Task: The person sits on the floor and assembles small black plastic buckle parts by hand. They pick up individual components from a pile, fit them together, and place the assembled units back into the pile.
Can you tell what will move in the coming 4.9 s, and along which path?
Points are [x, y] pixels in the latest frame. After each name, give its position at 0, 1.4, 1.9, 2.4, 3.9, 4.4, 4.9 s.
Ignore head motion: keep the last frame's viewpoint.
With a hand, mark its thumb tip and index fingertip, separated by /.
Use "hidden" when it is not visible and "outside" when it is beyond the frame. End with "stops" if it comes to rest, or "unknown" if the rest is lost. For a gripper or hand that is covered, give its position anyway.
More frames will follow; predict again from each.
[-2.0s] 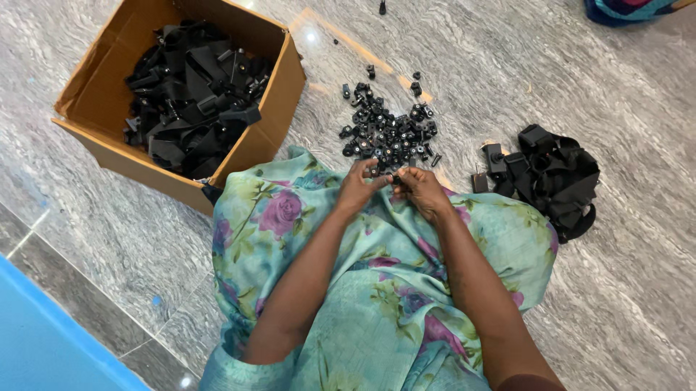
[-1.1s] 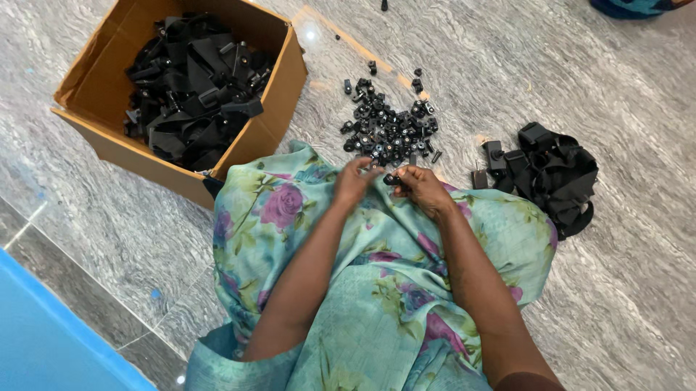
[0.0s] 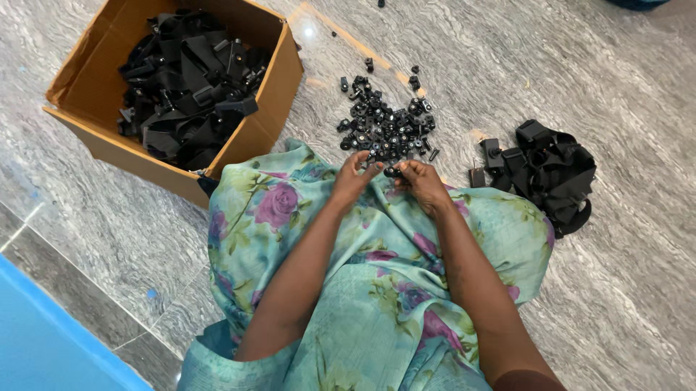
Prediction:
small black plastic buckle part: [391, 171] [379, 177] [388, 172] [384, 177] [377, 172] stops
left hand: [381, 168]/[367, 156] [375, 179]/[379, 169] [367, 169]/[371, 157] [380, 179]/[382, 174] [374, 168]/[374, 165] stops
right hand: [401, 164]/[393, 169] [388, 175]/[386, 174] [396, 169]/[391, 162] [388, 179]/[383, 167] [382, 176]/[385, 182] [380, 178]/[382, 181] [380, 178]/[379, 176]

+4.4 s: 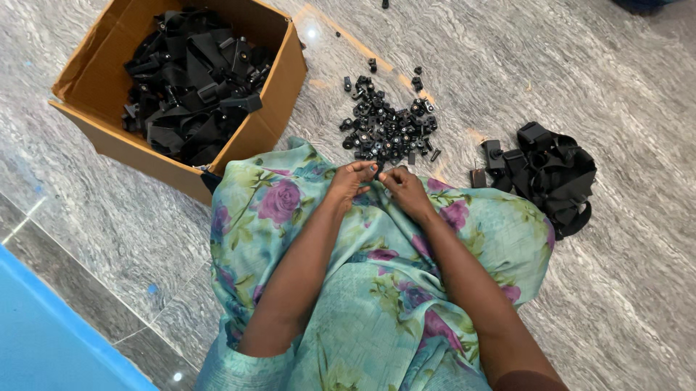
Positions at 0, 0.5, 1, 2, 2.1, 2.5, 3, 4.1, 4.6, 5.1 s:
right hand: [381, 178]/[383, 181] [381, 178]/[381, 176] [381, 179]/[380, 178] [545, 154]/[555, 150] [538, 150]/[539, 147] [383, 181]/[387, 172] [390, 178]/[389, 167] [391, 172]/[387, 185] stops

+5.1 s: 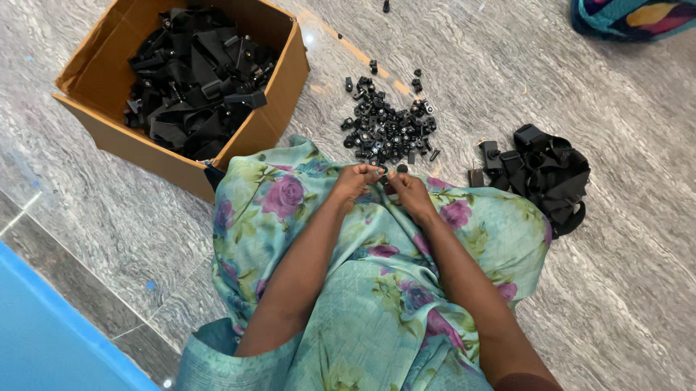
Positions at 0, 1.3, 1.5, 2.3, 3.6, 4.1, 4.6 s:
small black plastic buckle part: [384, 175] [386, 176] [383, 178] [385, 178] [380, 157] [348, 115] [343, 118]
left hand: [378, 174]/[381, 172] [381, 177]/[383, 176] [378, 177]/[381, 175] [380, 174]/[381, 171] [384, 161]/[382, 150] [342, 116]/[337, 108] [337, 120]/[335, 114]
right hand: [391, 173]/[386, 184] [393, 174]/[390, 191] [396, 177]/[394, 180] [390, 181]/[386, 178] [392, 156]/[386, 157] [439, 140]/[436, 139] [417, 138]/[415, 135]

